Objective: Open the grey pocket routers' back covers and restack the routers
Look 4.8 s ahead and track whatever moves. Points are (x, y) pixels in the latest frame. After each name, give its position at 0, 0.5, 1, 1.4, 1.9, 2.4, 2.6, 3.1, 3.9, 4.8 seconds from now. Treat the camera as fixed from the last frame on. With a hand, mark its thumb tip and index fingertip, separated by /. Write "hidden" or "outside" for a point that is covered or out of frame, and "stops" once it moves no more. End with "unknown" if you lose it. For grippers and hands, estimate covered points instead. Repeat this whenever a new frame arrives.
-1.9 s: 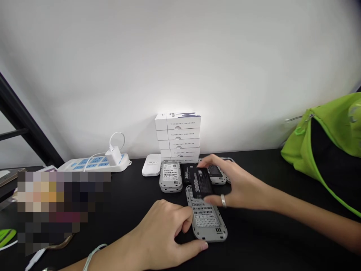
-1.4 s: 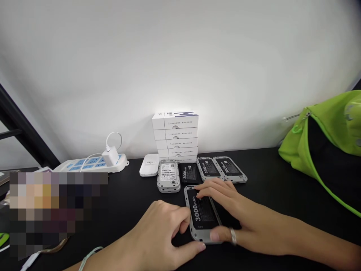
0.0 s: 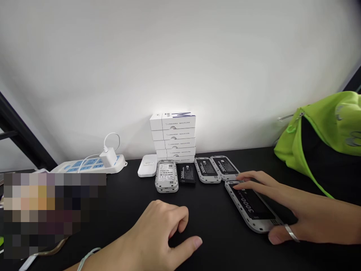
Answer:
grey pocket router: (166, 173) (166, 173) (167, 176) (201, 203) (200, 215) (200, 216) (200, 216) (201, 217) (215, 221) (224, 207)
black 3000mAh battery: (187, 173) (187, 173) (187, 173) (187, 173) (187, 173) (187, 174) (191, 174) (194, 201) (214, 218) (219, 206)
left hand: (196, 243)/(179, 236) (195, 239)/(178, 237) (196, 239)/(179, 236) (200, 245)/(173, 239) (201, 251)/(174, 236) (202, 255)/(174, 235) (202, 257)/(174, 235) (200, 251)/(173, 235) (192, 224)/(175, 236) (187, 219)/(172, 234)

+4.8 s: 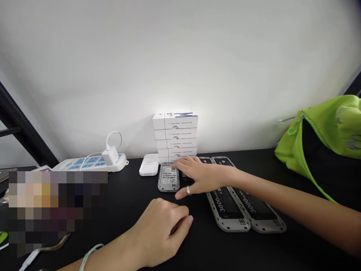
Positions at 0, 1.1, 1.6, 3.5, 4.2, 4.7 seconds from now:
grey pocket router: (169, 178) (195, 213) (196, 213) hidden (227, 161) (227, 161)
black 3000mAh battery: (186, 177) (186, 177) (188, 173) hidden (227, 162) (227, 162)
left hand: (188, 217)/(174, 231) (208, 247)/(172, 222) (205, 250)/(175, 216) (184, 198)/(172, 217) (182, 211)/(171, 225) (182, 212)/(172, 226)
right hand: (177, 200)/(169, 168) (210, 242)/(185, 182) (188, 187)/(179, 164) unknown

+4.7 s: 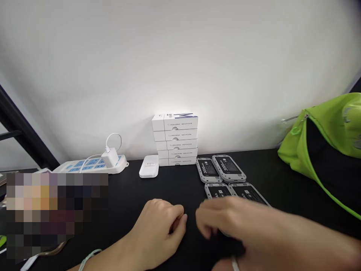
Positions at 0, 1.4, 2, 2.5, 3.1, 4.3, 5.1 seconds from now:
grey pocket router: (218, 191) (176, 197) (169, 180) (168, 179) (168, 189) stops
grey pocket router: (208, 170) (208, 170) (208, 170) (204, 169) (206, 169) (188, 212) (169, 176)
black 3000mAh battery: (219, 193) (189, 172) (188, 173) (187, 174) (187, 174) (187, 174) hidden
black 3000mAh battery: (208, 168) hidden hidden (205, 167) (206, 167) (192, 196) (187, 172)
left hand: (181, 217)/(171, 231) (184, 210)/(172, 176) (166, 192)/(167, 175) (164, 192)/(167, 174) (177, 202)/(176, 179) (196, 241)/(177, 190) (165, 188)/(170, 173)
right hand: outside/(212, 244) (186, 173)/(190, 171) (195, 186)/(189, 169) (197, 184)/(195, 168) (207, 188)/(204, 162) (199, 207)/(192, 178) (191, 182)/(187, 169)

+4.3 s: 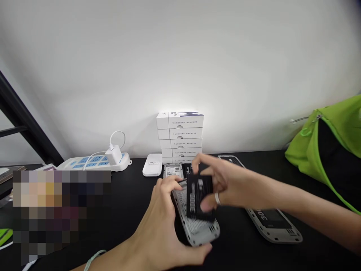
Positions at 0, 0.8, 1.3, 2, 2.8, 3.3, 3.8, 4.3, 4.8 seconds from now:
grey pocket router: (231, 161) (231, 161) (232, 166) (208, 228) (176, 176) (175, 172) stops
grey pocket router: (195, 213) (174, 175) stops
grey pocket router: hidden hidden (233, 181) (233, 181) (233, 181) (228, 190) (221, 202) (211, 219) (209, 232)
black 3000mAh battery: hidden (233, 164) (231, 164) (206, 222) (194, 169) (191, 169) stops
black 3000mAh battery: (200, 196) (192, 171) (192, 170) (192, 170) hidden hidden hidden hidden hidden
black 3000mAh battery: hidden hidden hidden (231, 167) hidden hidden hidden (212, 214) (207, 223)
left hand: (202, 243)/(183, 190) (170, 187)/(175, 172) (179, 196)/(183, 178) (213, 270)/(194, 196) (179, 188)/(173, 169) (173, 183)/(169, 163) (183, 198)/(184, 171) (216, 268)/(196, 184) outside/(194, 181)
right hand: (206, 208)/(199, 178) (196, 182)/(192, 168) (236, 187)/(220, 156) (189, 223)/(201, 211) (195, 167)/(194, 167) (200, 180)/(193, 158) unknown

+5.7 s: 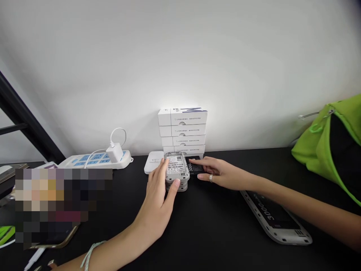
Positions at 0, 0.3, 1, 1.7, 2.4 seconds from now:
grey pocket router: (276, 218) (276, 218) (225, 238) (219, 228) (178, 161)
black 3000mAh battery: (274, 213) (274, 213) (225, 232) (223, 229) (195, 163)
left hand: (176, 178)/(168, 158) (176, 180)/(166, 155) outside/(213, 201) (223, 270)/(199, 193) (173, 175)/(170, 154)
right hand: (197, 177)/(188, 161) (220, 190)/(198, 156) outside/(212, 223) (236, 236)/(221, 204) (201, 174)/(197, 168)

